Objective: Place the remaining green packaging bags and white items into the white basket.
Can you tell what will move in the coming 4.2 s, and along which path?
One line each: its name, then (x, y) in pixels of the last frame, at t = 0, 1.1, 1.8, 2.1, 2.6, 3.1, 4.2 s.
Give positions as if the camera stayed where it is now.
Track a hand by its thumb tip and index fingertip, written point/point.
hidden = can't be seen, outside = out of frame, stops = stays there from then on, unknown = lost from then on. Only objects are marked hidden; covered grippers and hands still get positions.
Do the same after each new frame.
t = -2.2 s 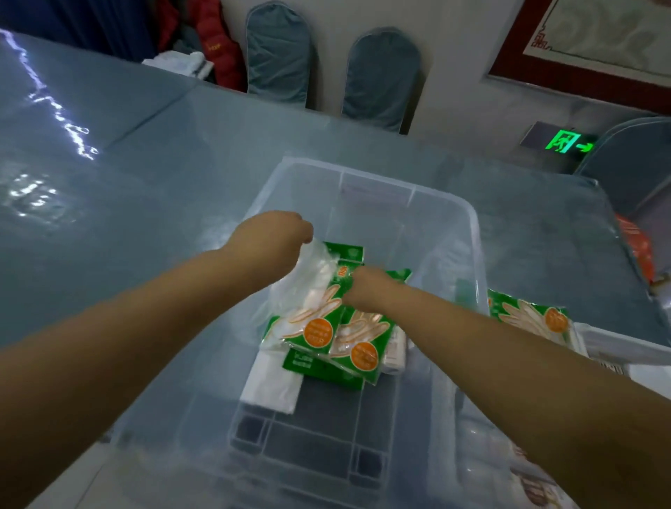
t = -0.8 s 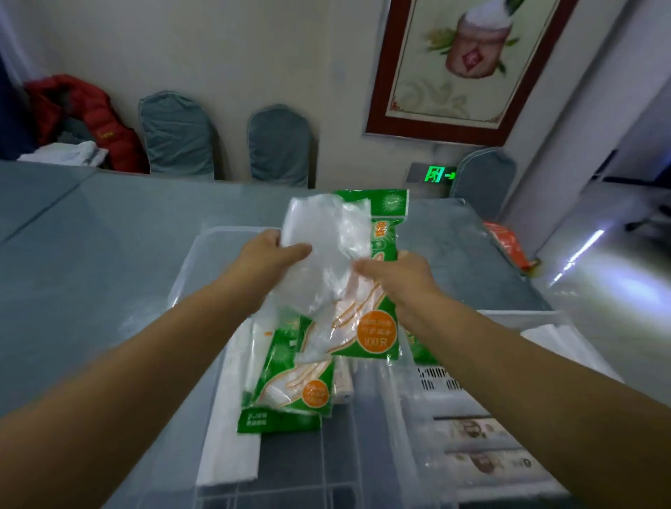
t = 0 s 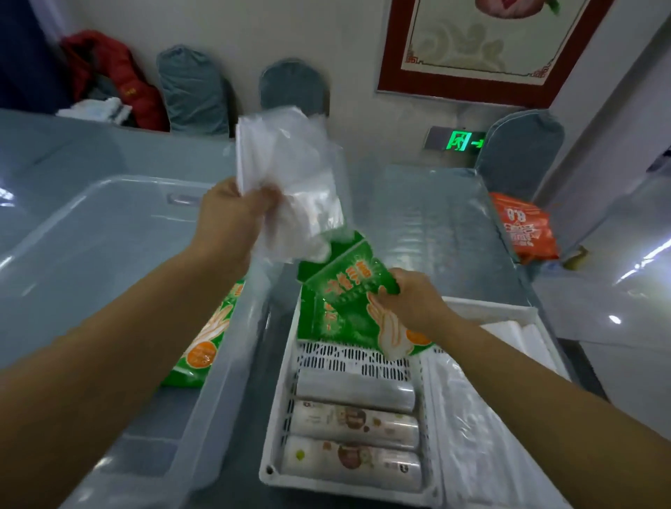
bundle of translucent white plastic: (291, 187) (345, 241) (371, 327) (359, 324) (343, 332) (323, 342) (323, 342)
green disposable glove packet: (359, 297) (350, 334) (360, 303) stops
green disposable glove packet: (210, 338) (210, 338) (210, 338) (210, 338) (210, 338) (199, 320) (161, 184)
left hand: (277, 195)/(274, 194) (327, 242)/(326, 241) (359, 309)/(362, 307) (359, 304)/(354, 274) (297, 238)/(300, 237) (165, 295)/(167, 290) (148, 195)/(135, 181)
right hand: (375, 291)/(379, 297) (379, 298)/(384, 285) (408, 305)/(406, 281) (382, 337)/(376, 314) (368, 309)/(358, 290) (228, 238)/(219, 235) (207, 214)/(213, 201)

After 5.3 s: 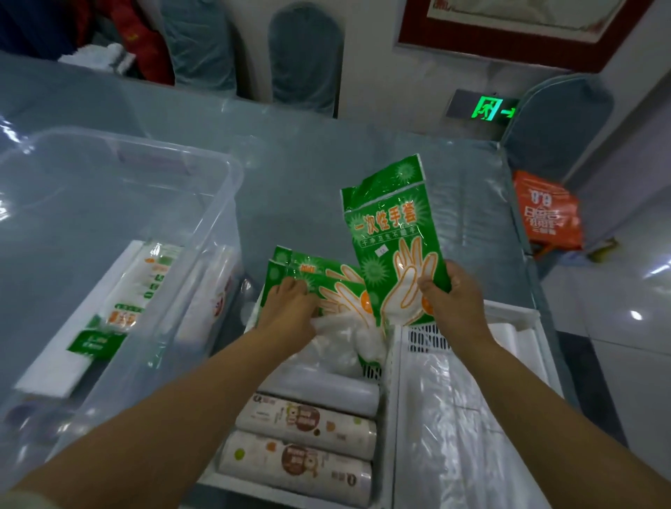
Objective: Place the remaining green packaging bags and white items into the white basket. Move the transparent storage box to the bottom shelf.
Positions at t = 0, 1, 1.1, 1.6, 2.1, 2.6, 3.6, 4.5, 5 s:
transparent storage box: (100, 289) (100, 289) (100, 289) (100, 289) (100, 289) (100, 289) (100, 289) (71, 318) (109, 351)
bundle of translucent white plastic: (335, 344) (302, 207) (310, 211) (338, 330) (331, 334) (323, 331) (320, 351) (320, 351) hidden
green disposable glove packet: (396, 247) (320, 338) (320, 337) (275, 310) (275, 310) (275, 310) (275, 310) hidden hidden
left hand: (311, 322)/(312, 308) (263, 217)/(263, 222) (271, 216)/(269, 222) (324, 313)/(330, 303) (317, 306)/(312, 268) (293, 347)/(304, 301) (73, 230)/(97, 191) outside outside
right hand: (419, 277)/(419, 276) (345, 332)/(341, 311) (345, 325)/(346, 313) (403, 282)/(394, 277) (347, 336)/(352, 306) (345, 366)/(344, 314) (227, 272)/(223, 252) (85, 373)/(112, 347) outside

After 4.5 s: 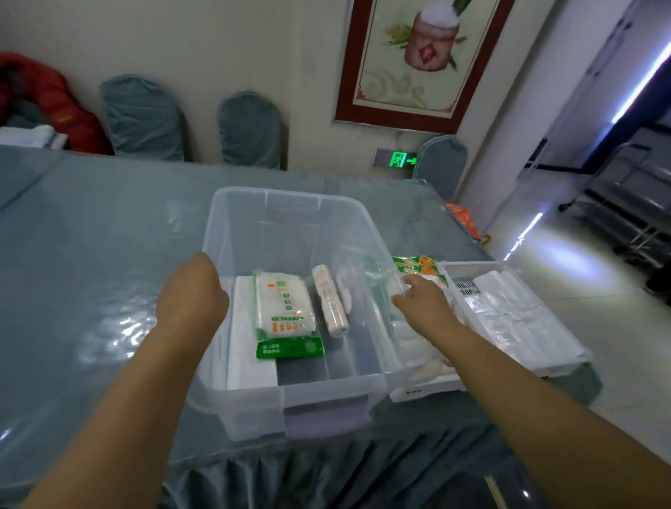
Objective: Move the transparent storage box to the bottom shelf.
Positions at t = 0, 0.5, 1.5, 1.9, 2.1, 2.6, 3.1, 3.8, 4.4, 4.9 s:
transparent storage box: (296, 310) (400, 269) outside outside outside outside (655, 293) (635, 257) (606, 229) (591, 206)
left hand: (201, 288)/(205, 280) (362, 221)/(356, 190) outside outside outside outside (662, 258)/(663, 252) (640, 220)/(633, 217) (613, 197)/(606, 196) (593, 176)/(593, 174)
right hand: (395, 295)/(394, 284) (547, 300)/(550, 277) outside outside outside outside outside outside (669, 210)/(670, 210) (642, 188)/(643, 188)

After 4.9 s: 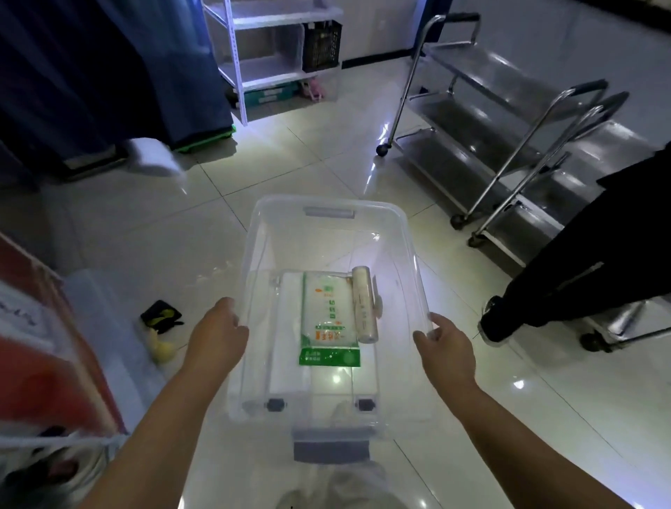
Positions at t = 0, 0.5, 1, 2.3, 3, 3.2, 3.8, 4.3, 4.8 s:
transparent storage box: (328, 323) (333, 187) (302, 108) (302, 17) (294, 13) (293, 23) (274, 39) (263, 43) (263, 42)
left hand: (239, 326)/(238, 313) (273, 183)/(262, 174) (252, 104)/(246, 98) (274, 20)/(269, 20) (271, 15)/(267, 16) (275, 27)/(270, 29) (257, 41)/(251, 42) (250, 47)/(248, 49) (252, 50)/(252, 46)
right hand: (419, 333)/(428, 313) (397, 194)/(399, 185) (351, 117)/(357, 111) (332, 17)/(335, 15) (318, 11)/(320, 11) (316, 18)/(316, 18) (295, 37)/(295, 37) (280, 41)/(281, 40) (296, 28)/(300, 27)

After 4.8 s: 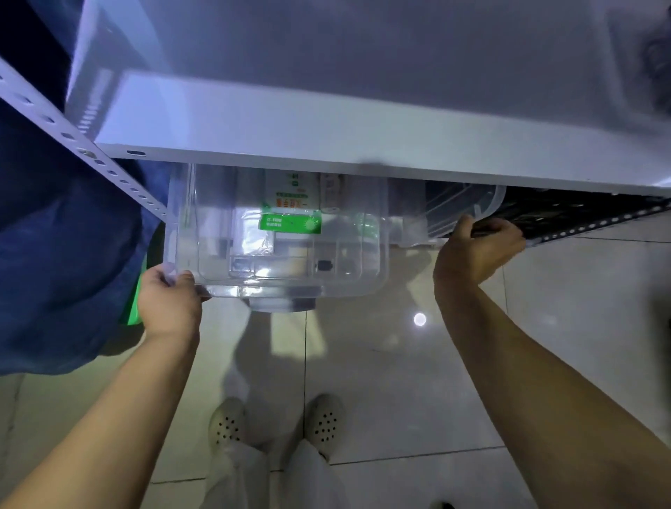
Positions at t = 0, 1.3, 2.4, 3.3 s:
transparent storage box: (278, 220) (252, 227) (268, 226) (276, 200)
transparent box lid: (459, 208) (336, 241) (293, 217) (285, 192)
left hand: (180, 274)/(181, 270) (169, 290)/(170, 282) (182, 257)/(159, 239) (209, 197)/(204, 205)
right hand: (470, 217)/(488, 219) (226, 288)/(247, 257) (320, 283)/(342, 243) (323, 258)/(327, 239)

